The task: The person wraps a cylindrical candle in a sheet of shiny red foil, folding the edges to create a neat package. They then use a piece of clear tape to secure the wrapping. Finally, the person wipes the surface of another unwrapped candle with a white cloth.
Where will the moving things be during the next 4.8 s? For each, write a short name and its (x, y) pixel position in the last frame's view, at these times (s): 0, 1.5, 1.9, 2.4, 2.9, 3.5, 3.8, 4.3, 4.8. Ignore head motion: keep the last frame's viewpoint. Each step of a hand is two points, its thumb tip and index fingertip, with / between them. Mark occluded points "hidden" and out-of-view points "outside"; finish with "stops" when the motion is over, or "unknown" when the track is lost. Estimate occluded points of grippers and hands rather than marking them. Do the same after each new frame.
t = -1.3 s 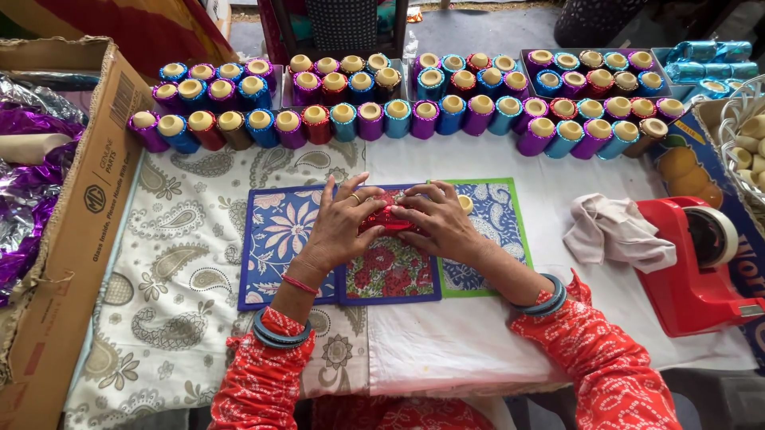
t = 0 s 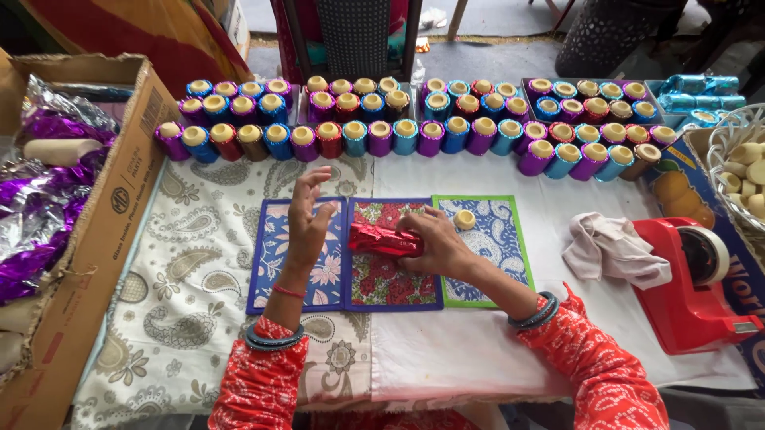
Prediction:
cylindrical candle in shiny red foil: (386, 240) (386, 217) (392, 220) (395, 224) (398, 230) (402, 232) stops
left hand: (336, 207)/(335, 182) (391, 217)/(394, 206) (402, 228)/(392, 213) (409, 234)/(395, 215) (417, 245)/(400, 219) stops
right hand: (404, 263)/(401, 230) (414, 224)/(395, 228) (403, 251)/(394, 232) (405, 243)/(398, 218) (406, 238)/(408, 231) (408, 239)/(413, 192) (410, 238)/(406, 227) (407, 243)/(400, 219) (431, 236)/(418, 230)

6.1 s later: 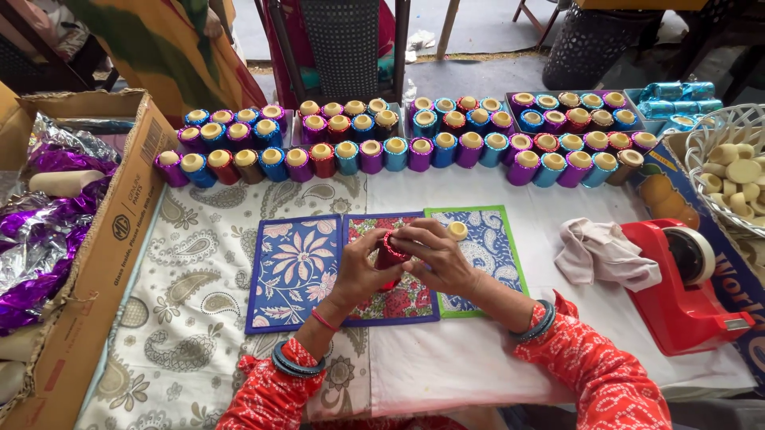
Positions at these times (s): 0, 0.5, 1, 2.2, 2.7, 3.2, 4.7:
cylindrical candle in shiny red foil: (391, 252) (391, 252) (389, 257) (371, 244) (370, 247) (369, 244) (382, 253)
left hand: (407, 266)/(395, 234) (408, 266)/(395, 235) (401, 264)/(397, 240) (366, 224)/(371, 224) (369, 227)/(371, 225) (363, 225)/(365, 222) (390, 240)/(389, 237)
right hand: (402, 262)/(396, 240) (406, 253)/(401, 236) (413, 263)/(403, 250) (388, 273)/(390, 264) (381, 276)/(397, 264) (396, 256)/(406, 258) (389, 269)/(383, 218)

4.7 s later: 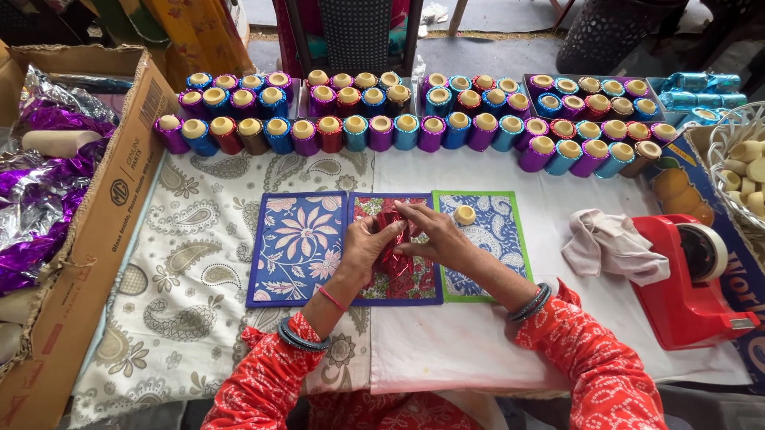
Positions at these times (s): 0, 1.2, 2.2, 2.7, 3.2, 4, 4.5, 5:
cylindrical candle in shiny red foil: (391, 236) (410, 234) (410, 239) (415, 234) (407, 234) (408, 232) stops
right hand: (397, 253)/(394, 200) (415, 225)/(410, 209) (416, 220)/(411, 205) (422, 222)/(415, 209) (417, 236)/(412, 210) (414, 236)/(408, 213) (426, 240)/(408, 224) (414, 240)/(408, 232)

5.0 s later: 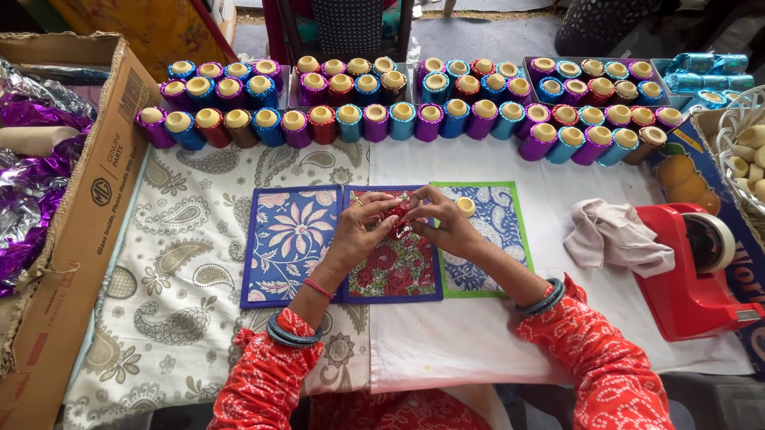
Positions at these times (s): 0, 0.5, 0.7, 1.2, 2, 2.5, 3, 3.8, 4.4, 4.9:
left hand: (395, 218)/(401, 200) (394, 217)/(400, 199) (394, 215)/(398, 198) (394, 215)/(397, 198) (392, 214)/(398, 197) (397, 237)/(399, 198) (394, 235)/(399, 202) (391, 229)/(399, 204) (395, 223)/(397, 207) (396, 223)/(398, 216)
right hand: (410, 228)/(403, 221) (404, 226)/(407, 210) (409, 235)/(401, 206) (399, 240)/(403, 229) (403, 230)/(406, 219) (406, 229)/(409, 217) (406, 232)/(408, 220) (411, 240)/(405, 231) (406, 230)/(412, 214) (409, 218)/(414, 210)

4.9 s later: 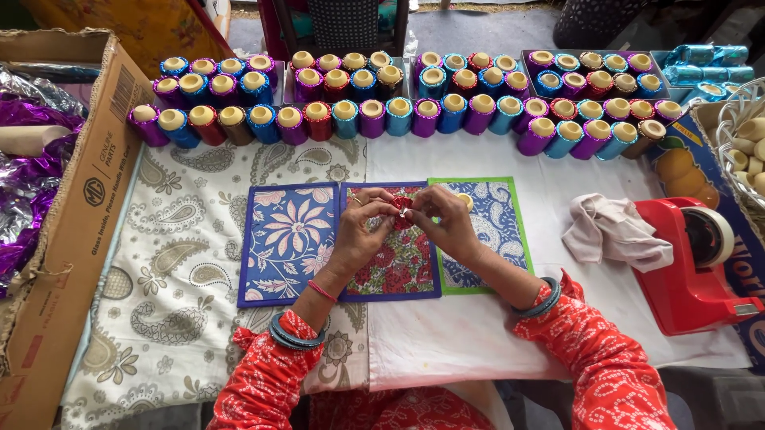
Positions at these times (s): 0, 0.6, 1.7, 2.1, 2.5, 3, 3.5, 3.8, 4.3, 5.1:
right hand: (409, 214)/(414, 206) (405, 223)/(408, 213) (405, 212)/(410, 207) (405, 212)/(410, 208) (415, 198)/(407, 197) (406, 220)/(404, 200) (407, 206)/(404, 195) (421, 205)/(413, 192) (414, 214)/(411, 203) (410, 215)/(407, 206)

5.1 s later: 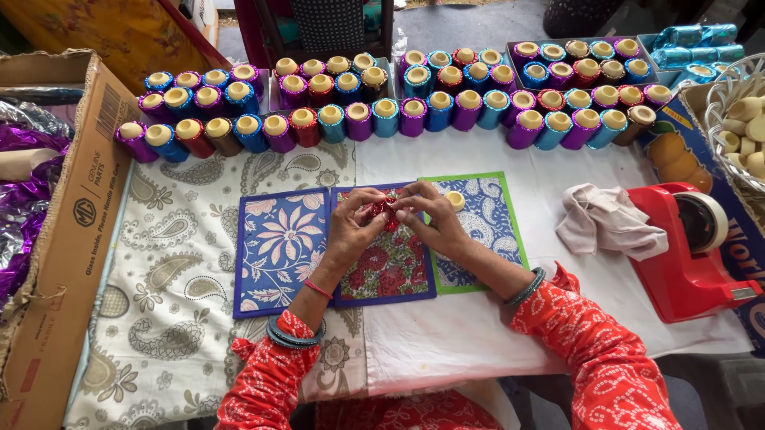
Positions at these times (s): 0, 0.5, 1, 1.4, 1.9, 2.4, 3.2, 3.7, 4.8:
left hand: (386, 215)/(386, 202) (388, 218)/(389, 204) (387, 213)/(385, 204) (387, 207)/(376, 195) (387, 215)/(383, 209) (386, 217)/(383, 215) (387, 219)/(384, 209) (391, 224)/(390, 218) (389, 228)/(387, 223)
right hand: (398, 215)/(395, 206) (394, 209)/(399, 197) (403, 200)/(395, 198) (395, 210)/(386, 188) (396, 215)/(390, 199) (396, 210)/(390, 202) (398, 224)/(393, 208) (458, 214)/(451, 192) (732, 285)/(731, 282)

